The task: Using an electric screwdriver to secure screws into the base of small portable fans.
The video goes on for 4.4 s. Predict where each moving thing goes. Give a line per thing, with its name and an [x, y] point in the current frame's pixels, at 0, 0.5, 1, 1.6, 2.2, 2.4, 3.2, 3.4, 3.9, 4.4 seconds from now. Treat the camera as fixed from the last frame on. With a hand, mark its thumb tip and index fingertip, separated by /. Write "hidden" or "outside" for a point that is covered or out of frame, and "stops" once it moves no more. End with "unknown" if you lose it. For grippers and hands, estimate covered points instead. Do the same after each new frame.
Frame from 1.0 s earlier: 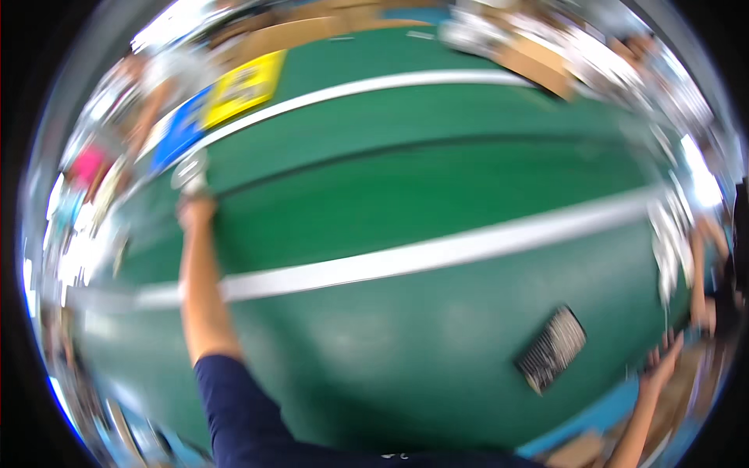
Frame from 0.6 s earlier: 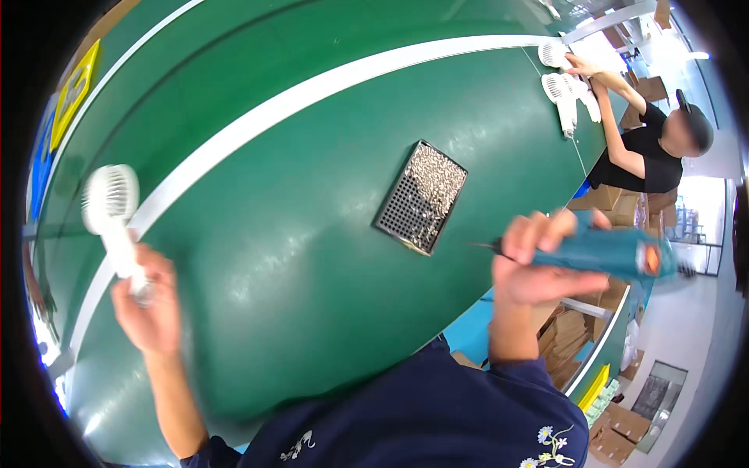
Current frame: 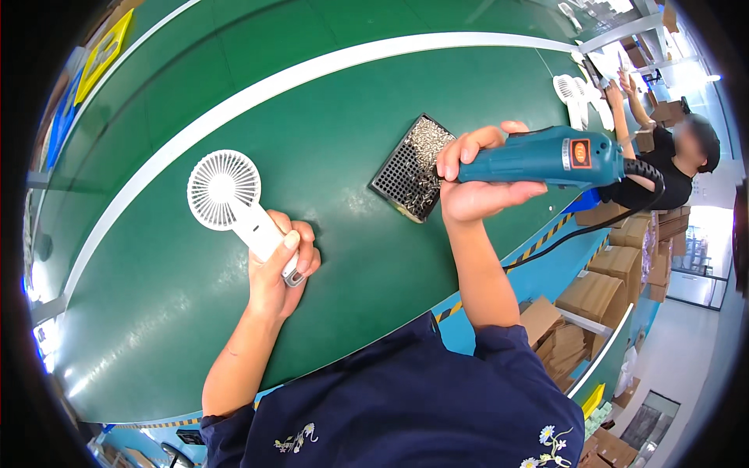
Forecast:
white handheld fan: [240, 211] [260, 222] [253, 226] [260, 220] [245, 219] [244, 219] [240, 216] [239, 214] [243, 217] [240, 220]
teal electric screwdriver: [532, 159] [510, 198] [466, 178] [466, 176] [433, 253] [427, 252] [529, 146] [528, 146] [535, 158] [535, 155]
left hand: [293, 236]/[287, 235] [334, 254]/[312, 231] [327, 252]/[304, 236] [318, 242]/[315, 236] [260, 219]/[290, 234] [260, 219]/[290, 234] [256, 218]/[283, 232] [255, 216]/[281, 233] [297, 230]/[297, 223] [304, 239]/[295, 227]
right hand: [555, 199]/[503, 118] [570, 220]/[515, 135] [527, 197]/[453, 123] [533, 201]/[430, 133] [487, 303]/[392, 198] [478, 300]/[383, 199] [571, 186]/[513, 104] [568, 179]/[513, 108] [582, 197]/[521, 116] [582, 187]/[523, 114]

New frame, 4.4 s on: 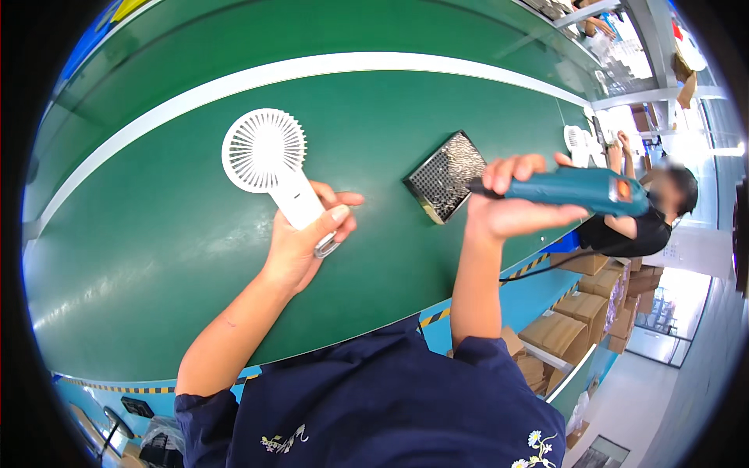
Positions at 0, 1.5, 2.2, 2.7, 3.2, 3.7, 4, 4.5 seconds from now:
white handheld fan: [282, 177] [282, 191] [285, 180] [287, 177] [273, 182] [267, 162] [244, 181] [287, 176]
teal electric screwdriver: [559, 188] [497, 214] [474, 243] [477, 240] [378, 206] [379, 201] [361, 212] [369, 205]
left hand: [345, 211]/[336, 199] [342, 210]/[342, 194] [306, 184]/[325, 202] [305, 182]/[325, 201] [304, 194]/[327, 194] [301, 151]/[311, 174] [276, 164]/[286, 183] [300, 171]/[316, 188]
right hand: [591, 220]/[557, 154] [540, 245]/[516, 171] [511, 288]/[457, 190] [515, 286]/[465, 188] [339, 243]/[345, 246] [343, 222]/[348, 225] [322, 239]/[328, 236] [332, 235]/[334, 231]

